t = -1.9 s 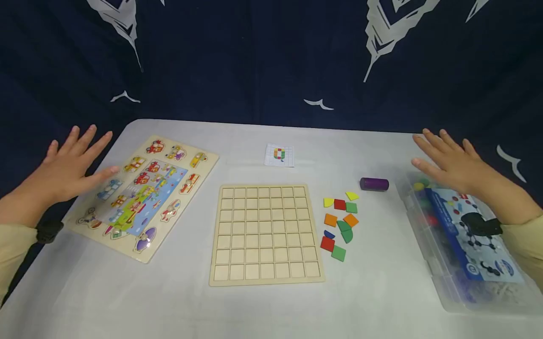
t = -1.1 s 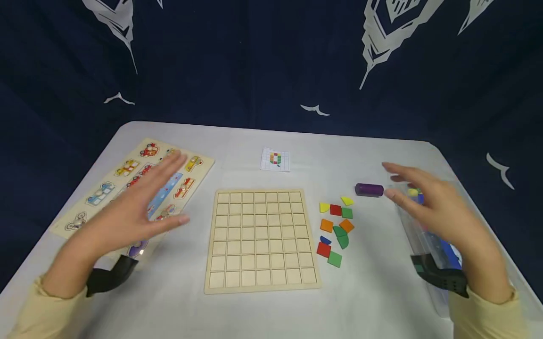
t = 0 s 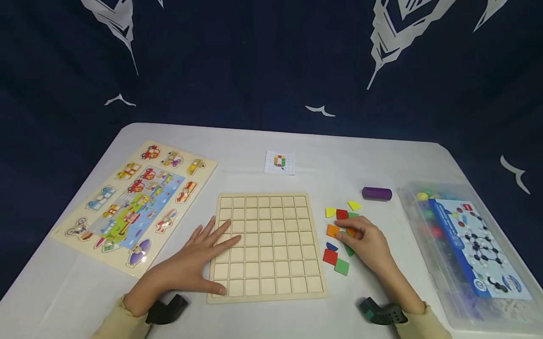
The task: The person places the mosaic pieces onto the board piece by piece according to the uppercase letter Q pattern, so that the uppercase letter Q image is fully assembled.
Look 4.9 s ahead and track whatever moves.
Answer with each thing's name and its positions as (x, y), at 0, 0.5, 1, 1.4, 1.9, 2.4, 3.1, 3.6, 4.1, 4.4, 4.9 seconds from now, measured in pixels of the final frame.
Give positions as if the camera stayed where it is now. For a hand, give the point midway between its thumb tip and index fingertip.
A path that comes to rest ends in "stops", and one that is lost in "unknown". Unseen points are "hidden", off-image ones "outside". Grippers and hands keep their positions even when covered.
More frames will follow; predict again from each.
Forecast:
orange square tile: (333, 231) (333, 230) (334, 230) (316, 210) (257, 210) (251, 222) stops
orange square tile: (351, 232) (351, 232) (351, 232) (351, 232) (351, 232) (351, 232) (351, 232) (351, 232) (351, 228) (350, 227) (342, 221)
right hand: (342, 229) (341, 232) (345, 228) (327, 208) (266, 208) (259, 219) (294, 203) (364, 222) (361, 228) (359, 228) (350, 218)

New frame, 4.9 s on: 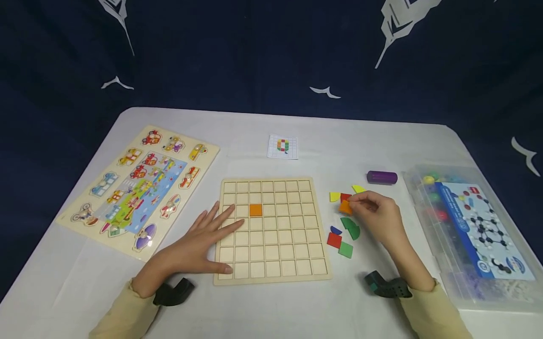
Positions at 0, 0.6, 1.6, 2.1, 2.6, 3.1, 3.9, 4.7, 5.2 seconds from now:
orange square tile: (346, 207) (259, 216) (255, 222) stops
green quarter-circle tile: (348, 223) (348, 223) (348, 223) (348, 223) (348, 222) (347, 221) (293, 211) (260, 231) (258, 238)
right hand: (355, 204) (267, 211) (283, 208) (357, 202) (353, 223) (352, 223) (299, 208) (261, 225) (257, 232)

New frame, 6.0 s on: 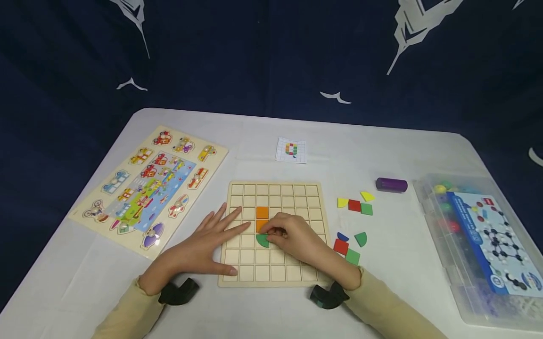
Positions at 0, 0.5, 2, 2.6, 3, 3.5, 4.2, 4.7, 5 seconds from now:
red square tile: (340, 247) (340, 247) (341, 243) (339, 243) (288, 228) (277, 240) stops
right hand: (270, 235) (351, 219) (347, 246) (344, 242) (299, 227) (286, 237) (319, 218) (367, 221) (366, 232)

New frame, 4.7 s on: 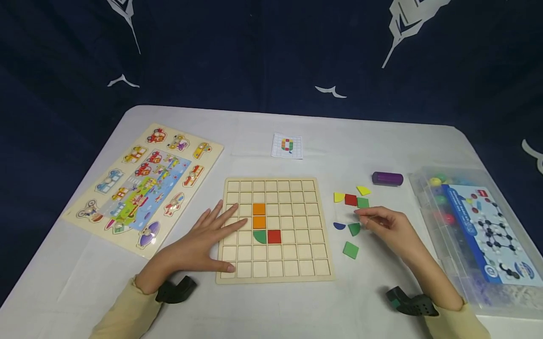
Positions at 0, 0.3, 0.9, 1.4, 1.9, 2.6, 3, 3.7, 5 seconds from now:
green quarter-circle tile: (355, 229) (355, 229) (347, 230) (346, 229) (336, 227) (287, 234) stops
right hand: (363, 216) (363, 227) (353, 230) (350, 230) (343, 223) (296, 231) (295, 232) (330, 200) (374, 199)

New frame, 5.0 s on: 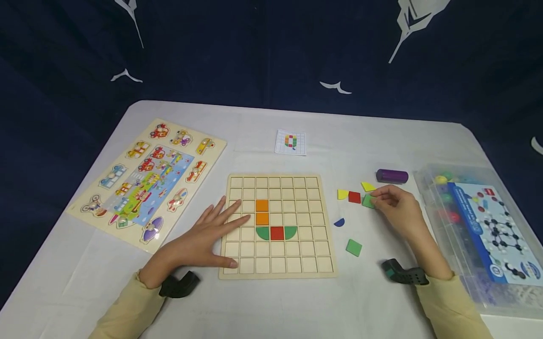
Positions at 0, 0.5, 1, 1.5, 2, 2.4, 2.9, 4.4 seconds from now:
green square tile: (368, 202) (308, 205) (290, 216) stops
green square tile: (354, 248) (354, 248) (354, 248) (354, 248) (354, 248) (353, 247) (354, 244) (289, 207)
right hand: (379, 197) (320, 201) (300, 212) (301, 212) (357, 217) (359, 244) (359, 245) (302, 197)

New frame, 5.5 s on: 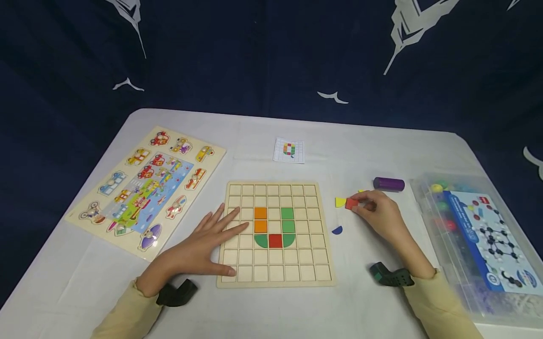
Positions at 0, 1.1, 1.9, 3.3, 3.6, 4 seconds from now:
red square tile: (351, 203) (275, 195) (273, 201) stops
yellow quarter-circle tile: (340, 202) (340, 202) hidden (336, 198) (306, 190) (265, 190)
right hand: (360, 205) (284, 190) (306, 182) (339, 196) (310, 187) (273, 188)

